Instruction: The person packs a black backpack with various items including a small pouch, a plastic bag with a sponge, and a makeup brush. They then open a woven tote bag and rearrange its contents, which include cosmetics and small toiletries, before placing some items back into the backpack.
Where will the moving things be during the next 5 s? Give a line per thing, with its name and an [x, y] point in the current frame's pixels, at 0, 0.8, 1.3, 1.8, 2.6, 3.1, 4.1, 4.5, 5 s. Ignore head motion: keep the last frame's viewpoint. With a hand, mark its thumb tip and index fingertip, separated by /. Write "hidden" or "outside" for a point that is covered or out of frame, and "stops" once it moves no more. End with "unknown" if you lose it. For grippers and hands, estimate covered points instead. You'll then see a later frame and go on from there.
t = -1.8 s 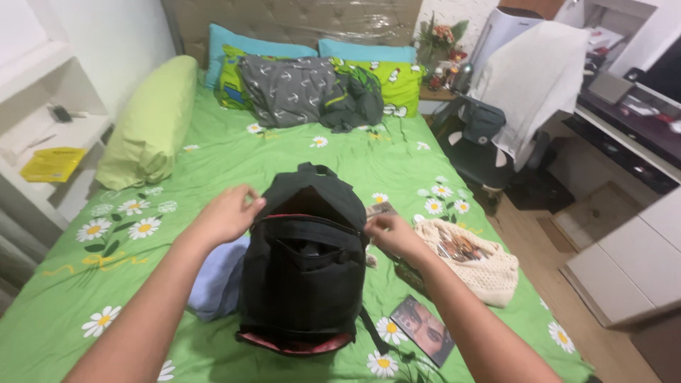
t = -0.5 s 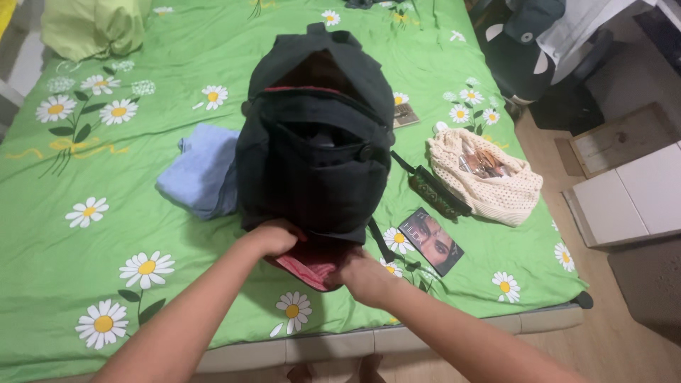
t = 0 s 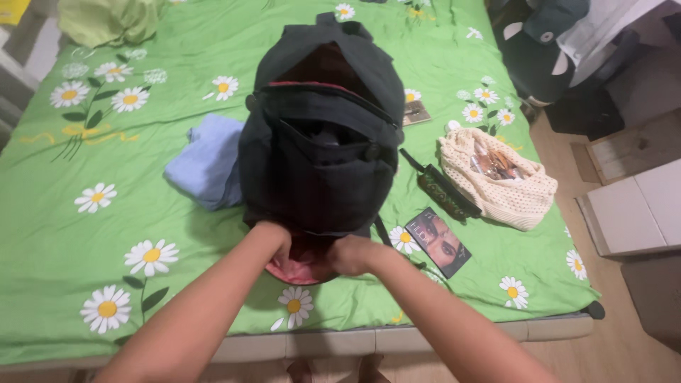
black backpack: [321, 144] [305, 145] stops
green patterned zip pouch: [447, 193] [447, 193] [444, 188] [433, 184] [444, 193] [440, 198] [434, 208] [438, 206] [422, 217]
left hand: [303, 247]/[300, 245] [443, 204]/[441, 195] [455, 203]/[453, 194] [456, 213]/[453, 195] [447, 184]/[448, 173] [428, 172]/[419, 173] [415, 211]/[407, 205] [418, 209]/[419, 198] [413, 221]/[419, 216]
right hand: [323, 273]/[332, 271] [468, 207]/[456, 205] [474, 218]/[469, 198] [453, 207]/[450, 204] [461, 219]/[463, 208] [475, 216]/[471, 209] [422, 210]/[419, 205] [435, 206]/[433, 201] [460, 210]/[461, 208]

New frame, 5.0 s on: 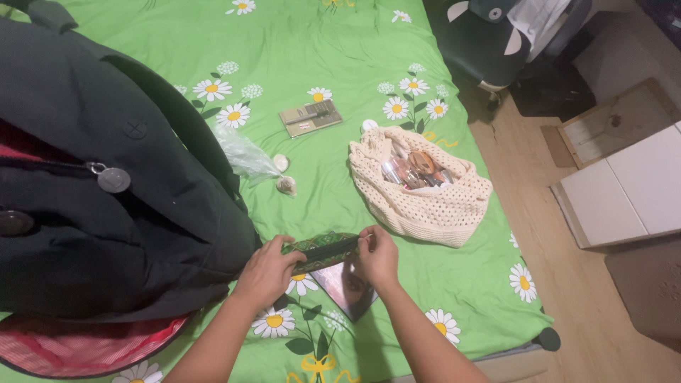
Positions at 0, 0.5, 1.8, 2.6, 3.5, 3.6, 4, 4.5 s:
green patterned zip pouch: [322, 251] [319, 252] [320, 251] [291, 214] [298, 212] stops
cream woven tote bag: [419, 184] [419, 184] [419, 184] [418, 178] [397, 227] [397, 227] [400, 227] [406, 219]
left hand: [292, 265]/[302, 258] [281, 271]/[298, 235] [296, 259]/[303, 233] [343, 214]/[357, 197] [365, 281]/[362, 278] [372, 282]/[382, 274] [375, 183]/[372, 171] [371, 185]/[381, 164]
right hand: [362, 240]/[364, 237] [362, 239]/[365, 234] [338, 261]/[338, 238] [412, 213]/[407, 207] [437, 304]/[435, 303] [433, 287]/[438, 286] [430, 217]/[437, 194] [460, 203]/[460, 183]

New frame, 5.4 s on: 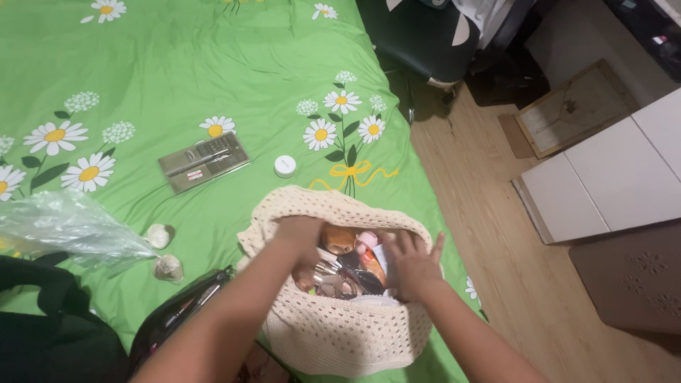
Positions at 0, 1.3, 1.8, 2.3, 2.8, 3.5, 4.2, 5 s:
cream woven tote bag: [340, 280] [335, 306] [337, 297] [339, 298] [349, 317] [352, 319] [358, 288] [358, 288]
blue wipes packet: [336, 350] [336, 350] [349, 350] [359, 349] [367, 349] [340, 319] stops
pink cosmetic tube: hidden hidden [362, 270] [370, 281] [377, 298] stops
left hand: [310, 260]/[320, 237] [286, 268]/[284, 254] [274, 247]/[279, 234] [290, 291]/[297, 267] outside/[369, 336] [361, 368]/[362, 342] [328, 253]/[341, 212] [365, 271]/[367, 213]
right hand: [395, 297]/[382, 232] [356, 321]/[356, 286] [380, 326]/[385, 262] [384, 326]/[384, 264] [399, 373]/[400, 322] [416, 360]/[416, 332] [406, 296]/[420, 254] [415, 278]/[420, 251]

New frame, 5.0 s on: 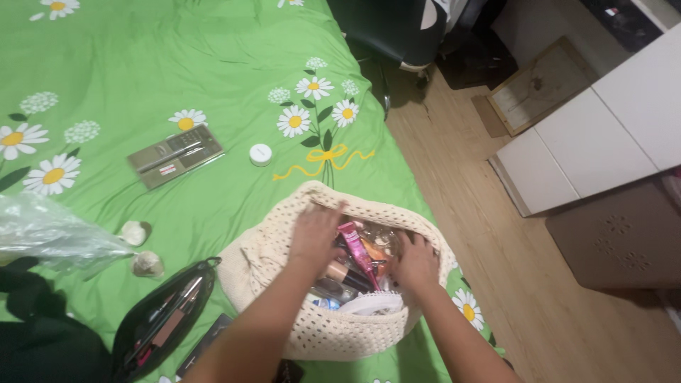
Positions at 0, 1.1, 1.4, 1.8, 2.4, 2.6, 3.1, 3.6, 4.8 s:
cream woven tote bag: [338, 271] [330, 267] [314, 267] [303, 272] [306, 285] [307, 282] [299, 293] stops
yellow-green wipes packet: [293, 290] [293, 290] [293, 290] [293, 290] [293, 290] [293, 290] [300, 297] [338, 246] [320, 280]
dark-handled makeup brush: hidden hidden hidden hidden [263, 262] [289, 271] stops
left hand: [346, 255]/[343, 198] [267, 239]/[270, 202] [237, 244]/[241, 203] [209, 259]/[217, 247] [216, 291]/[229, 255] [236, 303]/[239, 291] [212, 339]/[206, 321] [199, 350]/[187, 338] [219, 294]/[223, 250]
right hand: [395, 258]/[399, 232] [375, 245]/[377, 221] [340, 258]/[336, 232] [302, 307]/[291, 280] [296, 315]/[294, 264] [274, 334]/[279, 330] [277, 363]/[292, 357] [321, 272]/[334, 267] [321, 356]/[329, 344]

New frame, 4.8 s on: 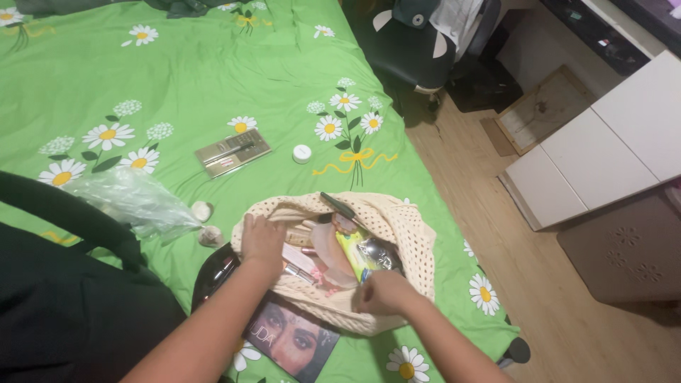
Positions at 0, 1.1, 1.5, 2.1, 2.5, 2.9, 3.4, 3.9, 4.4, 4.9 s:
cream woven tote bag: [338, 261] [362, 265] [359, 263] [368, 261] [363, 266] [359, 264] [360, 256] [366, 255] [361, 242] [357, 245]
yellow-green wipes packet: [355, 251] [355, 251] [371, 286] [371, 265] [365, 280] [361, 262] stops
blue wipes packet: hidden [377, 296] [330, 249] [319, 252] [320, 260] [294, 277] [322, 271] stops
left hand: [274, 258]/[277, 223] [369, 297]/[362, 295] [368, 267]/[385, 239] [364, 282]/[359, 247] [355, 277]/[368, 246] [330, 294]/[348, 274] [375, 243]/[372, 235] [326, 207]/[333, 193] [315, 200]/[330, 182] [301, 200]/[318, 184]
right hand: [360, 311]/[365, 305] [421, 312]/[418, 269] [417, 309]/[394, 293] [431, 307]/[437, 288] [387, 273]/[384, 259] [401, 254]/[405, 231] [404, 211]/[414, 186] [380, 232]/[376, 213] [357, 221]/[360, 206] [367, 214]/[364, 222]

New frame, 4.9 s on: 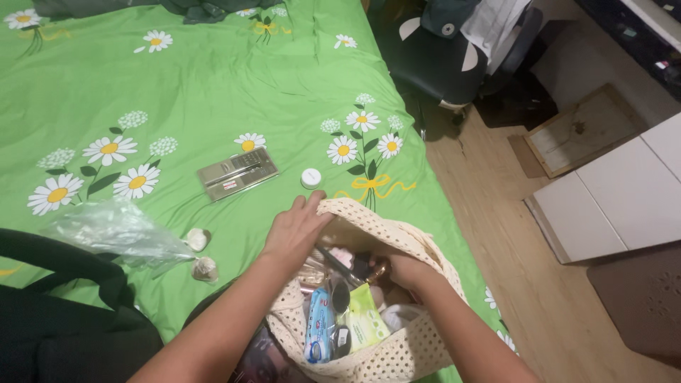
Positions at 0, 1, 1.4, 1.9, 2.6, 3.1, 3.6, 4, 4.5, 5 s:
green patterned zip pouch: [211, 309] [228, 315] [233, 305] [217, 306] [213, 309] [208, 312] [190, 338] [178, 341] stops
cream woven tote bag: [364, 293] [373, 298] [373, 300] [369, 309] [369, 309] [369, 309] [369, 309] [369, 309] [360, 301] [354, 309]
pink flower-shaped compact: hidden hidden hidden [261, 319] [232, 371] stops
yellow-green wipes packet: [365, 317] [365, 317] [365, 317] [365, 317] [365, 317] [365, 317] [365, 317] [365, 317] [385, 309] [386, 313]
blue wipes packet: [319, 324] [319, 324] [319, 324] [319, 324] [319, 324] [319, 324] [319, 324] [319, 324] [341, 317] [331, 307]
left hand: [303, 237]/[324, 220] [208, 315]/[221, 298] [204, 351]/[200, 304] [201, 348]/[185, 317] [192, 347]/[182, 317] [200, 362]/[176, 314] [175, 344]/[185, 338] [252, 366]/[260, 356] [281, 316]/[304, 295] [244, 339]/[249, 330]
right hand: [378, 254]/[374, 262] [329, 258]/[351, 242] [341, 253]/[353, 233] [281, 313]/[285, 291] [279, 337]/[268, 313] [291, 331]/[285, 309] [286, 337]/[287, 310] [308, 315]/[304, 307] [350, 330]/[354, 283] [314, 332]/[286, 299]

